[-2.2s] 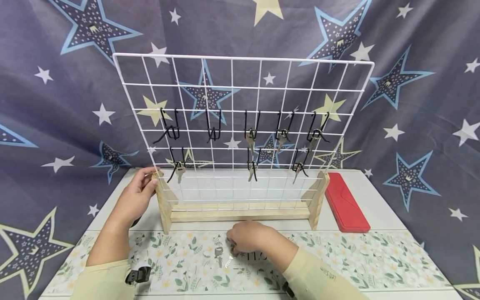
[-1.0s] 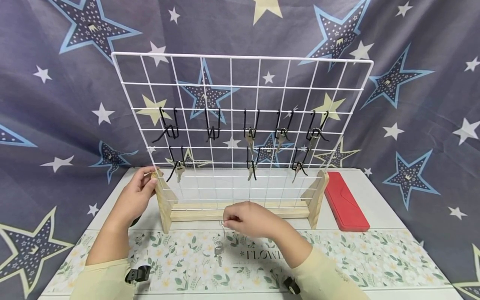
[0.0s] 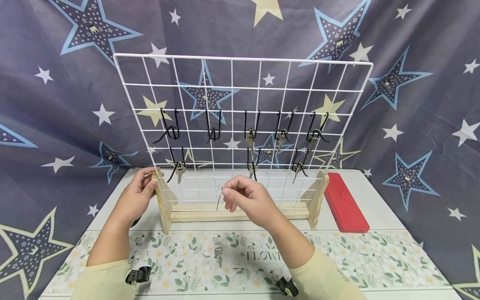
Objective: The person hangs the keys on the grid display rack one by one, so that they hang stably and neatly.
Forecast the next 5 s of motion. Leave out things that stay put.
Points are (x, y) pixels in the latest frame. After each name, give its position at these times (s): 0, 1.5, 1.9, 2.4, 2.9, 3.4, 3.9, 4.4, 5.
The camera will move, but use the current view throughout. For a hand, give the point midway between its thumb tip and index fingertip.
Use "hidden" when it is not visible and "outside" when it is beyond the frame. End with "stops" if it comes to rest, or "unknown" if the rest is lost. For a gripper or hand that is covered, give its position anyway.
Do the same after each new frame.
silver key with ring: (220, 197) (212, 177) (209, 166) (208, 154) (207, 151) (207, 146) (210, 144) (211, 141) (214, 141)
right hand: (220, 193) (213, 171) (210, 160) (209, 151) (207, 145) (208, 139) (209, 136) (208, 138) (208, 153)

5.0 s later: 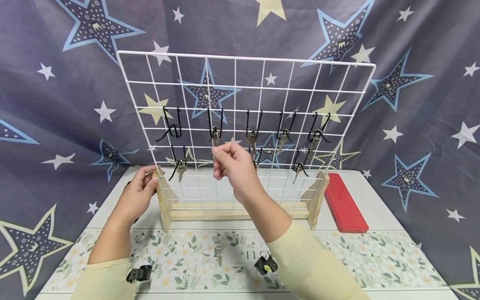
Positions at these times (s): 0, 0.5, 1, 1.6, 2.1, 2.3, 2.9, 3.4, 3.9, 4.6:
silver key with ring: (218, 252) (218, 252) (218, 252) (218, 252) (218, 252) (218, 252) (220, 254) (221, 255) (219, 255) (207, 242)
right hand: (210, 152) (212, 177) (215, 200) (213, 225) (212, 237) (212, 240) (212, 247) (214, 249) (212, 244) (203, 232)

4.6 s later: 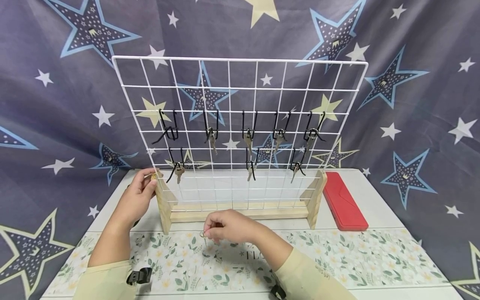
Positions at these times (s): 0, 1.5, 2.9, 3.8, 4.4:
silver key with ring: (205, 242) (195, 203) (168, 179) (149, 166) (155, 157)
right hand: (202, 233) (196, 194) (172, 171) (155, 152) (160, 145)

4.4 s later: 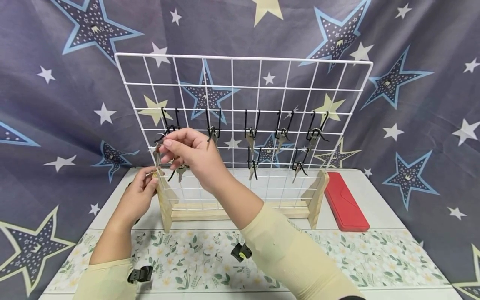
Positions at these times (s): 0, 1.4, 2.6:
silver key with ring: (157, 156) (170, 142) (173, 140)
right hand: (162, 143) (171, 132) (187, 171)

